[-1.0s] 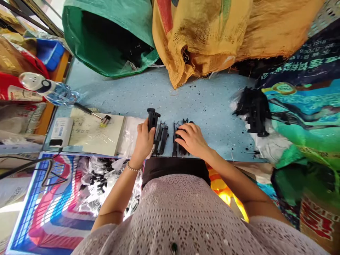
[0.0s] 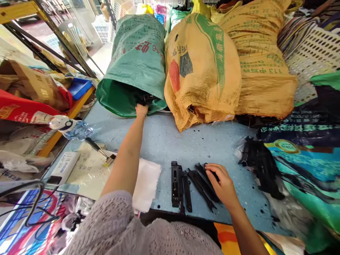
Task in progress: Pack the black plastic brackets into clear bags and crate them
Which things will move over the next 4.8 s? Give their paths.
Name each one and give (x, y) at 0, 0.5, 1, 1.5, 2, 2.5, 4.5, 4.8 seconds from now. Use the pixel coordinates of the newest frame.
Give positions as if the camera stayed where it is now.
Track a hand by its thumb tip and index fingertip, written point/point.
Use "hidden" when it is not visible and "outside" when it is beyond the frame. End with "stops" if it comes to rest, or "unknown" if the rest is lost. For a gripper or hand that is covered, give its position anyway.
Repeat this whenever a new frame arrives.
black plastic bracket: (176, 184) (176, 184) (176, 184) (176, 184) (176, 184) (176, 184) (172, 161) (176, 168)
black plastic bracket: hidden (145, 156) (162, 185) (166, 193) (176, 177) (154, 170) hidden hidden
clear plastic bag: hidden hidden hidden hidden (145, 177) (139, 183) hidden hidden
left hand: (150, 105)/(144, 102) (144, 156)/(153, 151) (160, 181)/(164, 179) (169, 184)/(176, 190) (151, 183)/(149, 184) (133, 186)/(141, 181) (130, 228)/(131, 227) (155, 180)/(154, 182)
right hand: (209, 171)/(205, 169) (170, 164)/(168, 155) (167, 209)/(171, 207) (206, 192)/(205, 177) (184, 189)/(180, 185) (157, 181)/(156, 181) (178, 170)/(178, 161) (183, 175)/(179, 170)

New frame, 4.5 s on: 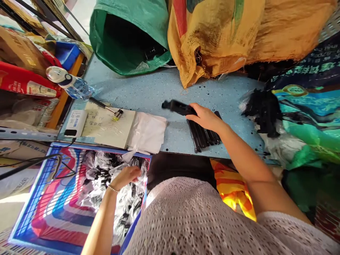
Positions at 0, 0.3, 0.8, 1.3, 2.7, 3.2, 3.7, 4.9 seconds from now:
black plastic bracket: (180, 108) (185, 108) (163, 117) (160, 123) (131, 182) hidden hidden hidden
black plastic bracket: (197, 136) (197, 136) (197, 136) (197, 136) (195, 131) (190, 136) (173, 124) (174, 137)
clear plastic bag: (148, 132) (149, 131) (150, 132) (148, 131) (137, 175) hidden hidden hidden
clear plastic bag: hidden hidden hidden hidden (149, 132) (149, 132) (150, 132) (162, 130)
left hand: (145, 164)/(145, 165) (162, 131)/(162, 132) (151, 131)/(143, 132) (139, 134)/(145, 133) (133, 181)/(140, 175) (156, 163)/(154, 167) (160, 131)/(155, 133) (162, 145)/(170, 132)
right hand: (185, 117)/(184, 111) (191, 115)/(187, 115) (166, 127)/(163, 126) (166, 130)/(164, 132) (193, 143)/(192, 139) (196, 142)/(195, 142) (174, 134)/(170, 135) (179, 146)/(176, 147)

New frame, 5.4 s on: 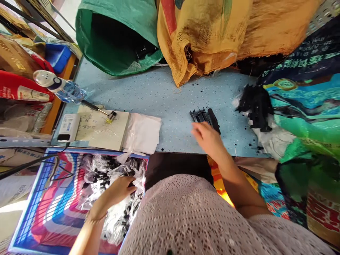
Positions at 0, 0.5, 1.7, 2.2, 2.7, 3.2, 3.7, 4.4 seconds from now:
black plastic bracket: (200, 118) (186, 129) (148, 130) hidden hidden hidden hidden hidden
black plastic bracket: (212, 120) (212, 120) (212, 120) (212, 120) (197, 130) (175, 117) (149, 117) (160, 134)
clear plastic bag: (143, 133) (143, 133) (151, 129) hidden hidden hidden hidden hidden
clear plastic bag: hidden hidden hidden (143, 133) (143, 133) (144, 131) (143, 133) (158, 129)
right hand: (191, 135)/(188, 129) (195, 134)/(193, 131) (159, 141)/(161, 143) (202, 124)/(192, 119) (209, 135)/(207, 130) (182, 132)/(176, 128) (163, 128)/(161, 130) (170, 137)/(166, 128)

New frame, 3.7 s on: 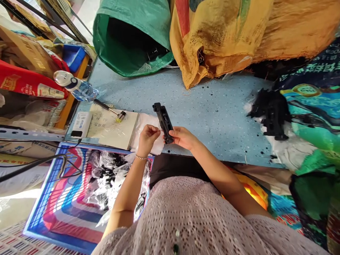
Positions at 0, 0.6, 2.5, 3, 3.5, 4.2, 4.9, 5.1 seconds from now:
black plastic bracket: (164, 123) (173, 139) hidden hidden hidden hidden hidden hidden
black plastic bracket: hidden hidden hidden hidden hidden (149, 72) (183, 132) (178, 131)
black plastic bracket: hidden hidden hidden hidden hidden (192, 99) (200, 110) (200, 110)
clear plastic bag: (150, 134) (166, 132) hidden hidden hidden hidden hidden hidden
left hand: (157, 133)/(154, 132) (166, 150)/(176, 138) unknown
right hand: (171, 131)/(169, 132) (178, 141)/(173, 131) (154, 37)/(153, 38) unknown

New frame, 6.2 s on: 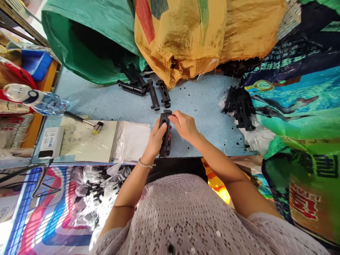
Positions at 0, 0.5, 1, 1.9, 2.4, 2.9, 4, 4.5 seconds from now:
black plastic bracket: (165, 132) (156, 138) (193, 122) stops
black plastic bracket: (164, 94) (165, 94) (154, 120) (167, 137) (173, 137) (182, 137) stops
black plastic bracket: (154, 95) (154, 95) (154, 95) (153, 94) (155, 129) (151, 127) (173, 134) (173, 134)
black plastic bracket: (132, 88) (132, 88) (132, 88) (132, 88) (132, 88) (132, 88) (128, 103) (145, 124)
left hand: (165, 124)/(168, 122) (161, 134)/(151, 124) (144, 114)/(155, 110) (167, 132)/(162, 129) (154, 121)/(155, 115) (154, 121)/(148, 114) (134, 115)/(134, 113) (149, 121)/(150, 122)
right hand: (171, 118)/(173, 123) (163, 110)/(166, 108) (172, 118)/(166, 129) (152, 103)/(158, 100) (157, 117)/(163, 119) (164, 143)/(167, 145) (141, 110)/(143, 109) (151, 117)/(157, 122)

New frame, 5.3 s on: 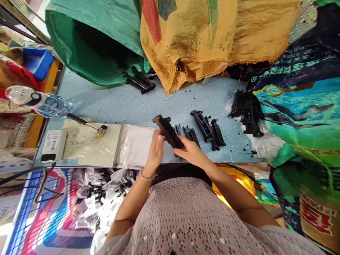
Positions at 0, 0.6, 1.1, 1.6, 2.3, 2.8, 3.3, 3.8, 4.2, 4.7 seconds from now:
black plastic bracket: (180, 132) (180, 132) (180, 132) (180, 132) (180, 132) (168, 133) (163, 134) (153, 134) (156, 152) (103, 202)
black plastic bracket: (168, 132) (144, 141) (151, 140) (144, 157) (102, 226) hidden hidden hidden hidden hidden
clear plastic bag: (137, 146) (133, 148) (135, 148) (135, 150) (112, 208) hidden hidden hidden hidden hidden
clear plastic bag: hidden hidden hidden hidden (136, 147) (136, 147) (138, 145) (136, 147) (138, 149) (113, 192)
left hand: (161, 135)/(164, 130) (142, 147)/(138, 148) (130, 148)/(134, 135) (128, 154)/(129, 138) (107, 218)/(116, 205) (115, 191)/(114, 192) (143, 145)/(142, 147) (127, 149)/(134, 139) (140, 156)/(144, 141) (104, 207)/(107, 202)
right hand: (172, 152)/(170, 141) (155, 151)/(150, 150) (157, 155)/(155, 148) (156, 156)/(155, 163) (172, 148)/(161, 149) (177, 134)/(172, 130) (165, 144)/(163, 145) (155, 143)/(155, 145) (159, 156)/(157, 159) (193, 144)/(179, 141)

